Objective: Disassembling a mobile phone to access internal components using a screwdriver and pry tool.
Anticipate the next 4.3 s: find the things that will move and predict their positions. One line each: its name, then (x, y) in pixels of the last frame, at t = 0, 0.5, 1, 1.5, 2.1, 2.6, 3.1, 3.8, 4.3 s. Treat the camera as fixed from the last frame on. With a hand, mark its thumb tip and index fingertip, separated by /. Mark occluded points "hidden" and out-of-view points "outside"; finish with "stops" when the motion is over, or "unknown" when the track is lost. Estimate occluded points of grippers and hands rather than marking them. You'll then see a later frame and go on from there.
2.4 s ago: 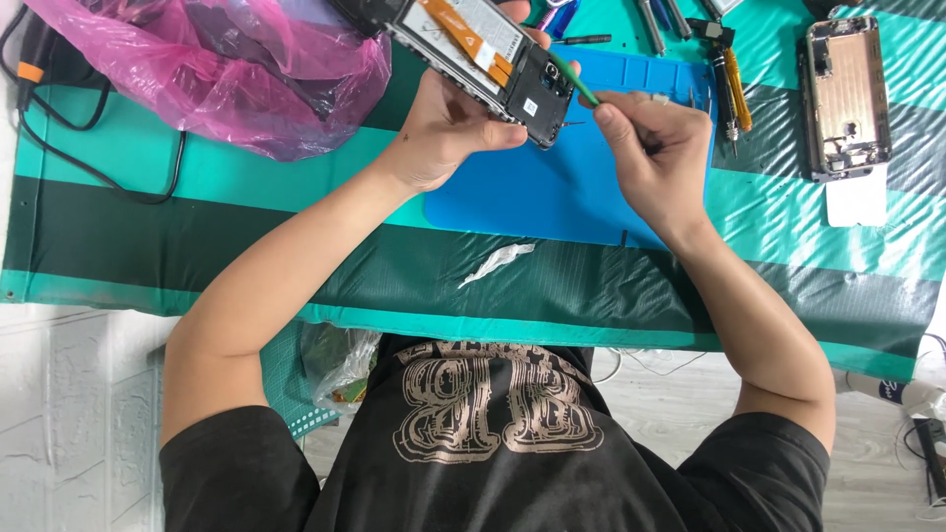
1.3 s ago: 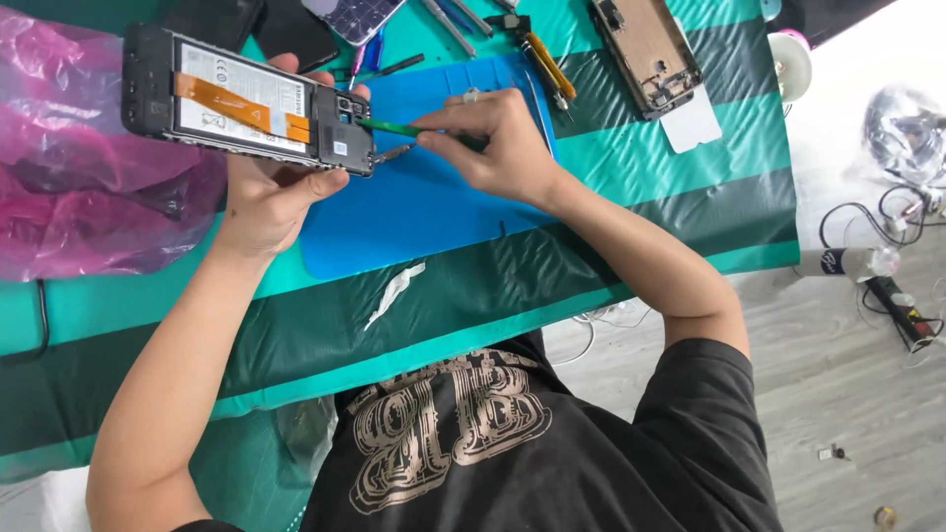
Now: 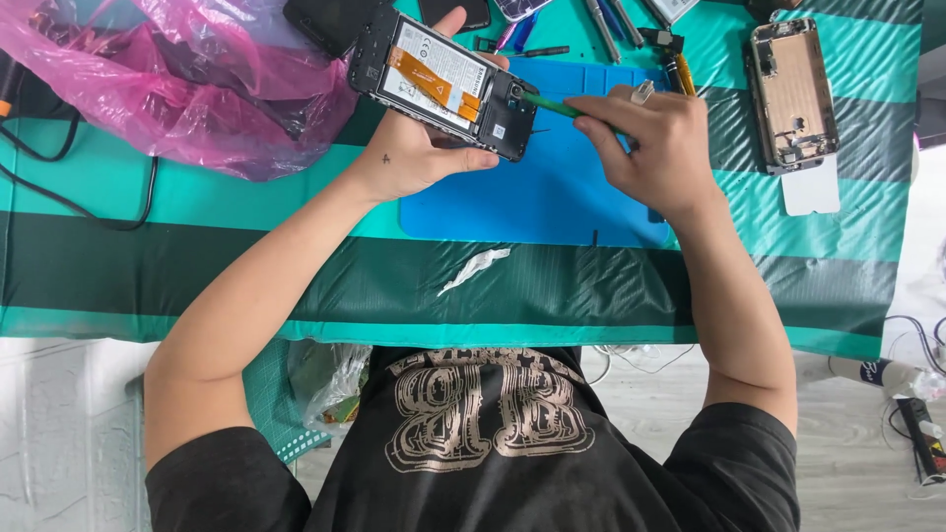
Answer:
opened black smartphone: (442, 81) (445, 106) (439, 100) (427, 86) (428, 78) (434, 84) (429, 76) (488, 121) (480, 123)
green plastic pry tool: (576, 114) (564, 123) (574, 129) (574, 108) (574, 111) (565, 133) (533, 102) stops
black plastic motherboard cover: (508, 115) (509, 108) (510, 117) (508, 105) (501, 90) (508, 102) (507, 110) (521, 140) (521, 140)
left hand: (498, 155)/(462, 16) (509, 147)/(489, 64) (500, 161)/(477, 66) (491, 157)/(461, 51) (488, 138)/(464, 38) (488, 139)/(472, 54) (492, 138)/(473, 65) (525, 185)/(508, 91) (522, 175)/(496, 86)
right hand: (579, 119)/(570, 102) (563, 132)/(563, 112) (567, 131)/(563, 118) (590, 120)/(582, 106) (580, 112)/(581, 111) (548, 131)/(552, 103) (531, 162)/(537, 117) (531, 184)/(540, 132) (523, 174)/(521, 124)

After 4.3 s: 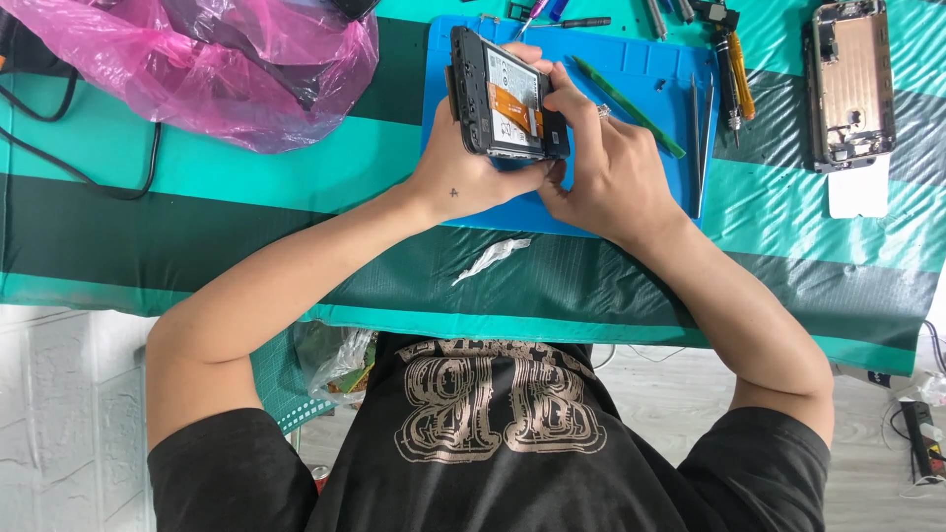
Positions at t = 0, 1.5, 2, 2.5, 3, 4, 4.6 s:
opened black smartphone: (510, 100) (468, 5) (491, 8) outside outside outside outside
green plastic pry tool: (628, 108) (618, 92) (657, 76) (645, 82) (655, 73) (578, 100) (547, 102)
black plastic motherboard cover: (554, 121) (669, 101) stops
left hand: (553, 160)/(532, 59) (492, 48)/(499, 8) (457, 44)/outside (439, 25)/outside (495, 90)/outside (519, 119)/(515, 13) (501, 83)/(508, 9)
right hand: (552, 159)/(556, 103) (618, 102)/(635, 79) (654, 89)/(640, 50) (648, 99)/(643, 62) (670, 75)/(696, 73) (625, 120)/(614, 143) (563, 154)/(550, 145)

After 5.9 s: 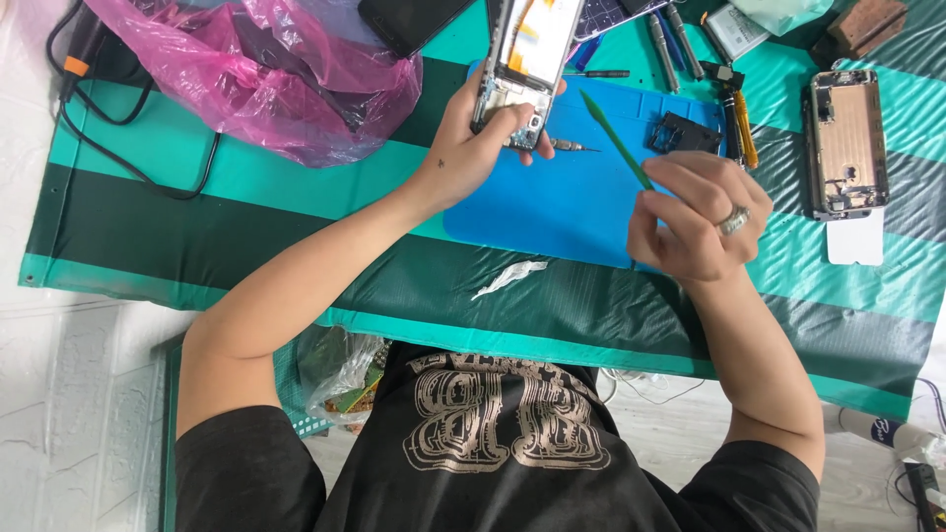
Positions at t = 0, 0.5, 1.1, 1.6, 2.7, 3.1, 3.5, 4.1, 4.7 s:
opened black smartphone: (534, 44) (574, 81) (590, 80) (584, 124) (575, 118) (570, 113) (583, 129) (579, 128) (592, 147)
green plastic pry tool: (624, 151) (657, 144) (696, 202) (638, 218) (623, 201) (640, 198) (627, 199) (685, 181) (648, 204)
left hand: (530, 109)/(540, 62) (514, 111)/(567, 108) (526, 127)/(581, 108) (571, 217)/(584, 96) (574, 199)/(557, 86) (578, 201)/(557, 83) (577, 198)/(568, 94) (572, 196)/(586, 104) (568, 204)/(606, 126)
right hand: (662, 187)/(647, 194) (678, 169)/(677, 179) (694, 197)/(770, 213) (590, 195)/(590, 194) (583, 181)/(585, 189) (592, 181)/(593, 186) (588, 181)/(600, 188) (657, 166)/(664, 167) (596, 180)/(558, 173)

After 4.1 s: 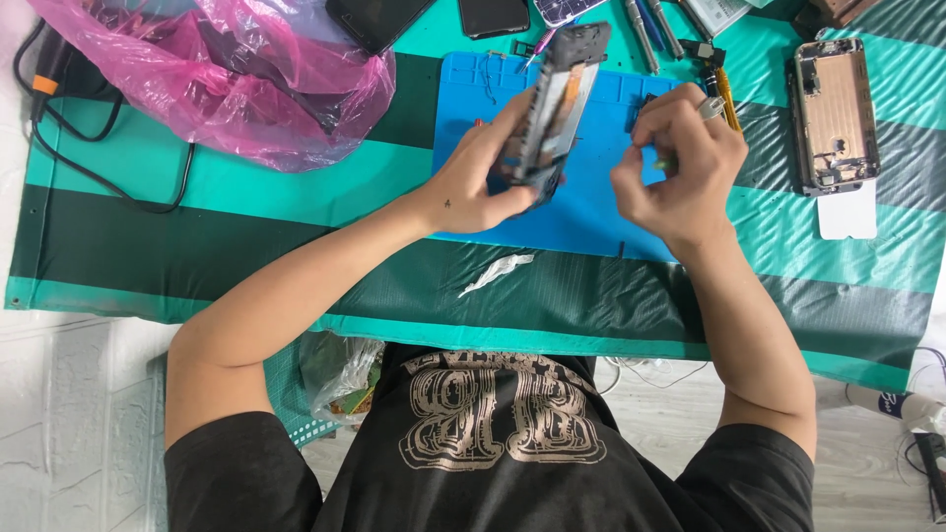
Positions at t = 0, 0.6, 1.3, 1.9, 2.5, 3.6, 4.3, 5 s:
opened black smartphone: (551, 115) (566, 134) (567, 139) (568, 143) (565, 143) (567, 156) (562, 148) (552, 146)
green plastic pry tool: (664, 163) (625, 189) (694, 170) (709, 151) hidden hidden (711, 161) hidden
left hand: (549, 185)/(556, 90) (547, 194)/(579, 112) (563, 214)/(565, 104) (563, 182)/(573, 100) (546, 176)/(574, 110) (545, 199)/(574, 140) (540, 191)/(573, 127) (520, 138)/(571, 119)
right hand: (635, 150)/(642, 150) (571, 167)/(532, 163) (642, 111)/(655, 124) (645, 111)/(683, 98) (623, 124)/(652, 97) (608, 150)/(640, 142) (623, 128)/(652, 113) (631, 126)/(646, 103)

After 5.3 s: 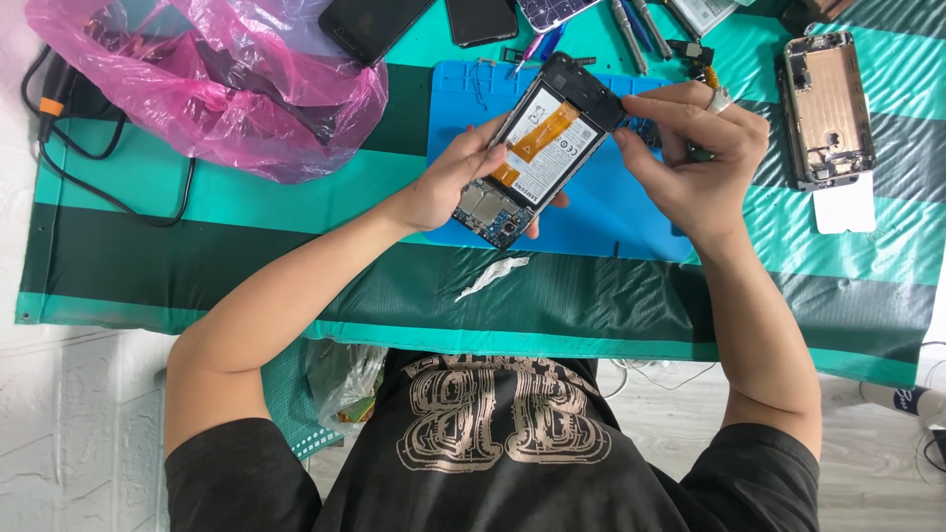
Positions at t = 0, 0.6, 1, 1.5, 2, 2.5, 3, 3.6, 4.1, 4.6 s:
opened black smartphone: (540, 148) (562, 159) (579, 153) (585, 159) (537, 193) (544, 178) (544, 174) (548, 172) (549, 164) (548, 149)
green plastic pry tool: hidden hidden hidden (665, 172) (620, 229) (620, 196) (614, 200) (616, 196) (606, 199) (591, 218)
left hand: (504, 155)/(558, 125) (532, 199)/(563, 137) (549, 218)/(577, 139) (555, 217)/(585, 154) (527, 199)/(558, 135) (532, 190)/(560, 155) (527, 180)/(564, 164) (543, 176)/(564, 156) (547, 191)/(558, 161) (542, 169)/(565, 107)
right hand: (616, 124)/(629, 106) (611, 116)/(618, 117) (620, 149)/(621, 115) (568, 216)/(608, 145) (516, 244)/(559, 181) (512, 228)/(554, 187) (517, 232)/(559, 186) (521, 228)/(567, 192) (513, 225)/(552, 201) (521, 207)/(549, 193)

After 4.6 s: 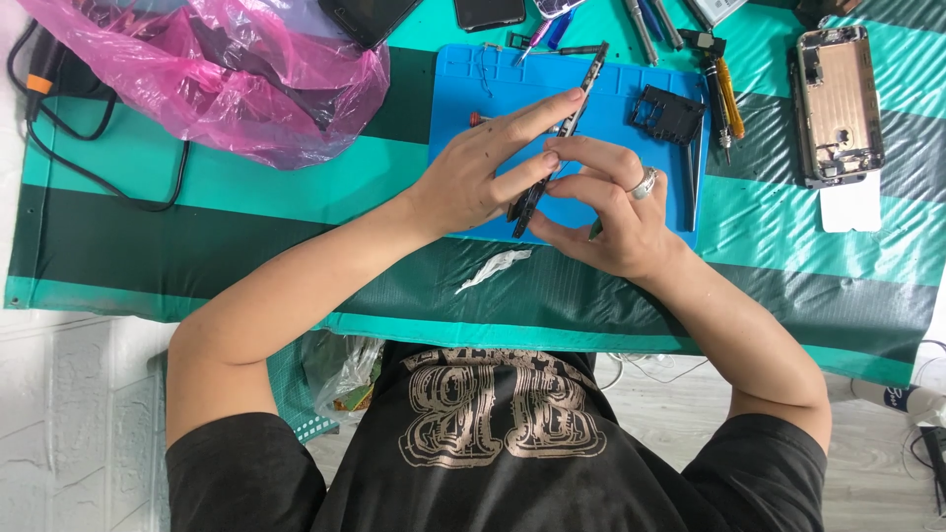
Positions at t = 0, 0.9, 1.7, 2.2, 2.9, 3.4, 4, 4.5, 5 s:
opened black smartphone: (559, 142) (549, 147) (492, 61) (512, 97) (538, 146) (521, 136) (528, 137) (523, 129) (528, 135)
green plastic pry tool: (608, 216) (629, 188) (631, 158) (632, 138) (632, 138) (632, 138) (632, 138) (632, 138) hidden
silver screwdriver with red cap: (483, 120) (483, 120) (483, 120) (641, 73) (745, 164) hidden hidden (703, 111) (644, 145)
left hand: (551, 162)/(578, 97) (557, 154)/(563, 138) (461, 75)/(498, 30) (461, 98)/(534, 72) (499, 141)/(567, 136) (478, 108)/(555, 117) (488, 122)/(559, 125) (481, 106)/(556, 110) (488, 121)/(561, 116)
right hand: (529, 201)/(559, 187) (514, 230)/(559, 176) (574, 138)/(582, 95) (658, 82)/(638, 68) (675, 150)/(707, 140) (644, 166)/(633, 168) (653, 142)/(637, 152) (664, 116)/(659, 109) (612, 142)/(610, 138)

